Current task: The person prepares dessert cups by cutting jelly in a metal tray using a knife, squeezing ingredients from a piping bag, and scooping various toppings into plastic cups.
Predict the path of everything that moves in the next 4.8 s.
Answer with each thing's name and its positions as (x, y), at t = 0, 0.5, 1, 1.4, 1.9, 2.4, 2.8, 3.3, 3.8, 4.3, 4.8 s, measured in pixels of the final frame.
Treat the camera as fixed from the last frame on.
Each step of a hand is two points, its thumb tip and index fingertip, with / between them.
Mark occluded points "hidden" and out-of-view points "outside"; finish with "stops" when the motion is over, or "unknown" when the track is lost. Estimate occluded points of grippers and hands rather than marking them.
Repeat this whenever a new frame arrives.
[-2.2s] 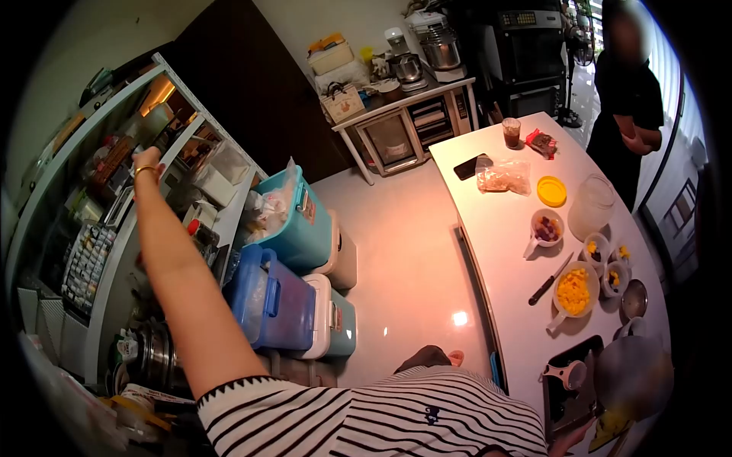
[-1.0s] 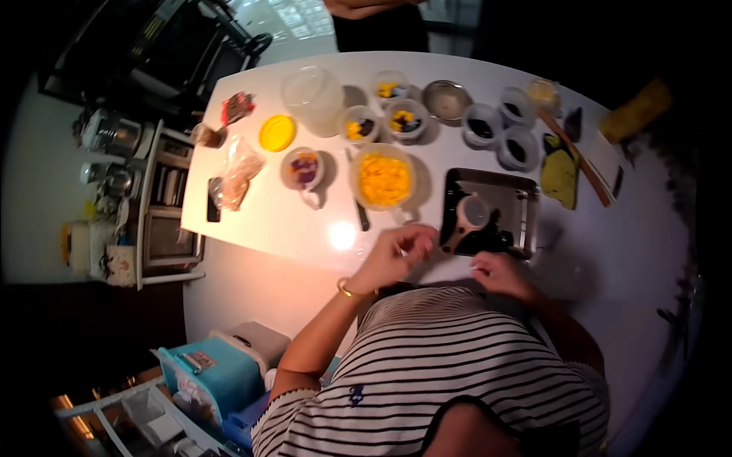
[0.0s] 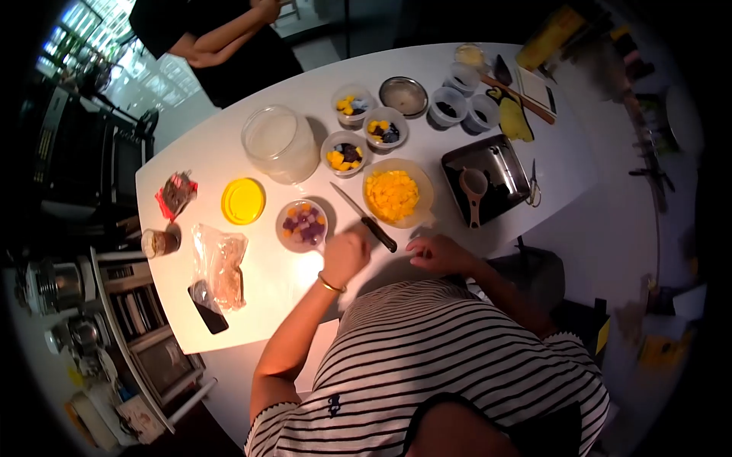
pink plastic strainer scoop: (474, 189) (474, 189) (474, 189) (474, 189) (474, 189) (474, 189) (477, 184) (495, 203) (410, 101) (412, 65) (461, 119)
small steel bowl: (403, 96) (403, 96) (403, 96) (403, 96) (403, 96) (403, 96) (403, 96) (403, 96) (402, 96) (426, 66) (463, 115)
left hand: (360, 239)/(360, 227) (382, 253)/(386, 234) (380, 254)/(383, 239) (379, 259)/(380, 240) (351, 226)/(351, 217) (477, 235)/(472, 216) (483, 215)/(480, 203) (492, 234)/(491, 221) (415, 126)/(411, 125) (408, 102)/(406, 86) (450, 156)/(452, 141)
right hand: (416, 260)/(415, 248) (518, 202)/(518, 192) (647, 215)/(655, 202) (421, 232)/(425, 204) (461, 217)/(463, 205) (515, 195)/(517, 192) (522, 147)/(520, 145) (484, 126)/(482, 125) (415, 90)/(408, 92) (438, 64)/(420, 56) (483, 112)/(465, 100)

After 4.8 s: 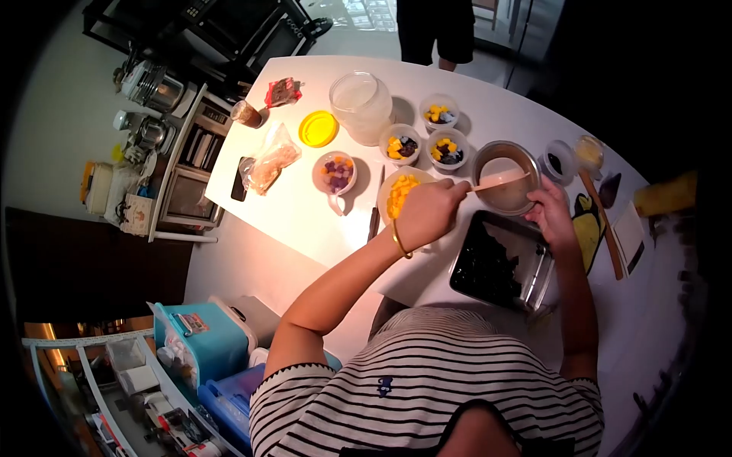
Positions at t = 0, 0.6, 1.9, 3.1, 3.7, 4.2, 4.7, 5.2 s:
pink plastic strainer scoop: (499, 179) (531, 205) (545, 218) (576, 236) (577, 233) (579, 229) (571, 240) (583, 240)
small steel bowl: (506, 178) (544, 204) (561, 229) (568, 239) (567, 232) stops
black-handled knife: (376, 208) (376, 208) (376, 208) (376, 208) (376, 208) (376, 208) (377, 205) (350, 210)
left hand: (452, 197)/(464, 186) (499, 226)/(499, 219) (515, 233)/(518, 240) (558, 258)/(559, 264) (564, 268)/(568, 267) (362, 231)/(365, 227) (376, 232)/(368, 218) (351, 250)/(351, 243)
right hand: (532, 193)/(527, 171) (546, 229)/(558, 208) (558, 256)/(573, 240) (569, 254)/(572, 246) (569, 260)/(561, 255) (578, 259)/(571, 257) (570, 264)/(567, 273) (582, 272)/(574, 270)

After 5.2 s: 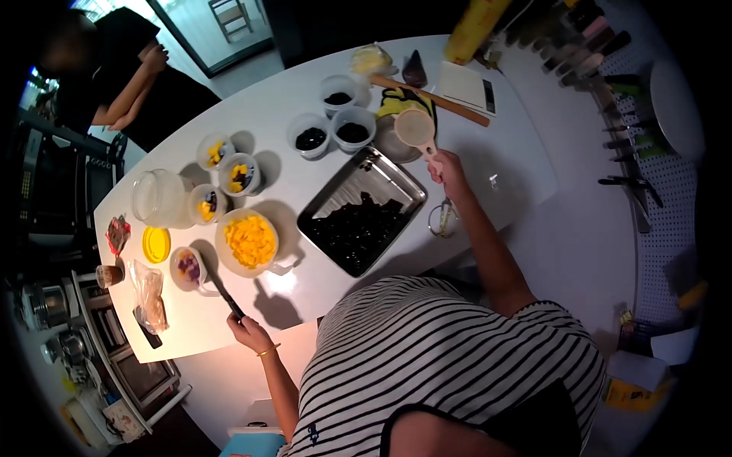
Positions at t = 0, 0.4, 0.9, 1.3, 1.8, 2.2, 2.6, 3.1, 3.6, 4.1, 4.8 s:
pink plastic strainer scoop: (416, 130) (415, 130) (414, 129) (419, 130) (399, 118) (375, 123) (374, 119) (371, 119) (373, 120) (347, 123) (319, 127)
black-handled knife: (220, 286) (210, 283) (246, 225) (357, 184) (371, 161) (347, 161) (342, 159) (337, 161) (333, 163) (329, 158) (292, 173)
left hand: (243, 316)/(239, 310) (245, 309)/(235, 305) (278, 270)/(265, 261) (348, 229)/(341, 218) (366, 190)/(359, 172) (345, 188)/(338, 171) (341, 186)/(334, 170) (338, 190)/(330, 176) (335, 192)/(326, 177) (331, 189)/(322, 172) (300, 200)/(289, 188)
right hand: (437, 155)/(429, 160) (441, 150)/(433, 155) (438, 152)/(430, 155) (441, 154)/(432, 156) (423, 147)/(418, 152) (402, 151)/(400, 153) (398, 147)/(397, 150) (395, 147)/(395, 148) (398, 147)/(397, 148) (378, 149)/(368, 148) (347, 147)/(346, 146)

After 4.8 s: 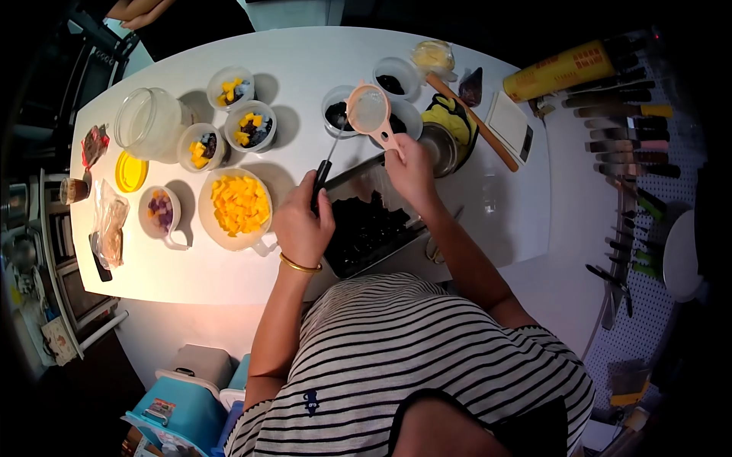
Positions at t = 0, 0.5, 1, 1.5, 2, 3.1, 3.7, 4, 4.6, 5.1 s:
pink plastic strainer scoop: (371, 113) (370, 109) (369, 110) (415, 76) (419, 75) (441, 88) (425, 116) (427, 116) (435, 163) (449, 155)
black-handled knife: (328, 160) (331, 160) (328, 160) (378, 118) (379, 104) (371, 106) (396, 149) (378, 152) (377, 163) (384, 172)
left hand: (323, 191)/(315, 173) (324, 190)/(317, 172) (320, 191)/(313, 172) (366, 149)/(361, 129) (368, 130)/(363, 115) (355, 142)/(349, 125) (376, 184)/(373, 166) (362, 186)/(358, 166) (359, 197)/(353, 179) (366, 208)/(360, 188)
right hand: (392, 149)/(391, 147) (391, 146)/(389, 145) (392, 145)/(390, 141) (433, 115)/(425, 111) (435, 109)/(433, 106) (455, 127)/(448, 129) (444, 158)/(443, 150) (446, 158)/(445, 149) (459, 195)/(460, 180) (463, 190)/(461, 178)

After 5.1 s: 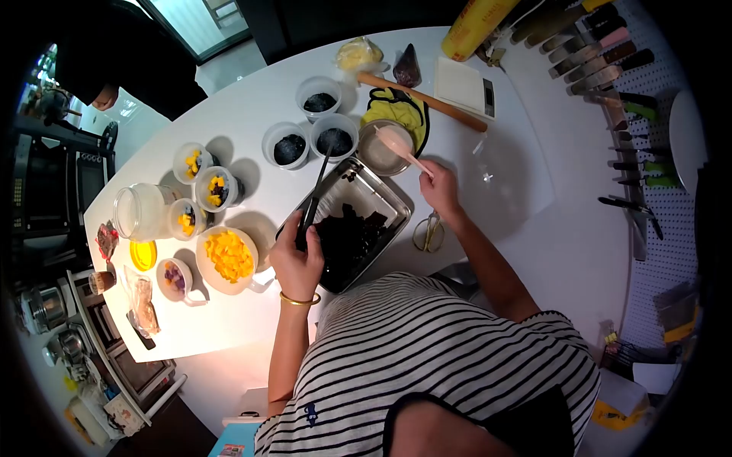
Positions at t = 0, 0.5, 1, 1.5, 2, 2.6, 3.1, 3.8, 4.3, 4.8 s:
pink plastic strainer scoop: (397, 145) (403, 149) (316, 206) (100, 240) (135, 209) (126, 221) (123, 221) (118, 224) (122, 220) (113, 221)
black-handled knife: (317, 192) (330, 249) hidden hidden hidden hidden hidden hidden hidden hidden
left hand: (311, 229)/(301, 213) (326, 287)/(320, 273) (342, 277)/(327, 262) (105, 278)/(109, 278) (135, 212)/(134, 215) (114, 249)/(116, 254) (123, 246)/(129, 254) (120, 249)/(124, 259) (126, 247)/(128, 259) (117, 248)/(121, 260)
right hand: (424, 173)/(418, 162) (428, 177)/(421, 176) (343, 247)/(330, 234) (189, 313)/(184, 307) (260, 301)/(258, 300) (233, 284)/(230, 282) (236, 297)/(233, 295) (240, 297)/(236, 295) stops

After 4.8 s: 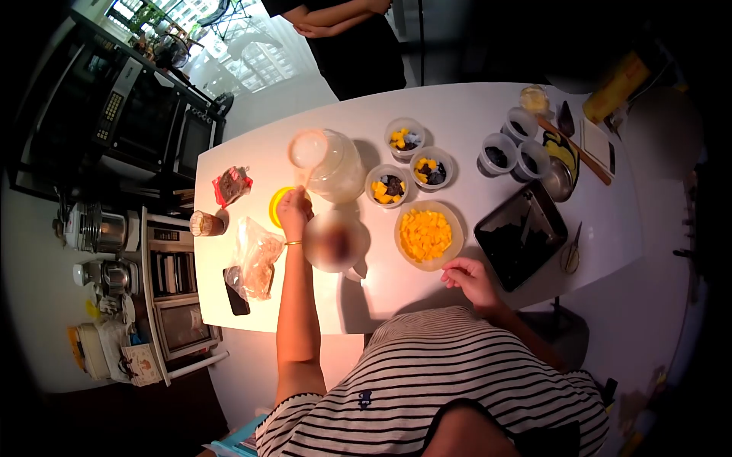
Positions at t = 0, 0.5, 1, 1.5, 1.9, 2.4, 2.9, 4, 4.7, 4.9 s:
pink plastic strainer scoop: (308, 152) (289, 133) (286, 128) (287, 135) (303, 144) (318, 150) (317, 154) (316, 146) (355, 152) (360, 154)
clear plastic cup of black jelly: (496, 154) (496, 154) (497, 155) (492, 146) (477, 148) (477, 145) (443, 152) (372, 158) (377, 161) (379, 160)
left hand: (298, 184)/(299, 197) (282, 177)/(285, 190) (282, 174)/(284, 189) (284, 176)/(287, 190) (296, 181)/(300, 189) (300, 181)/(307, 188) (303, 185)/(304, 198) (304, 189)/(309, 202) (339, 193)/(339, 204) (341, 192)/(340, 204)
right hand: (449, 272)/(444, 271) (453, 271)/(448, 269) (483, 172)/(506, 163) (475, 159)/(508, 153) (471, 172)/(502, 144) (462, 164)/(488, 133) (429, 173)/(461, 128) (372, 183)/(388, 142) stops

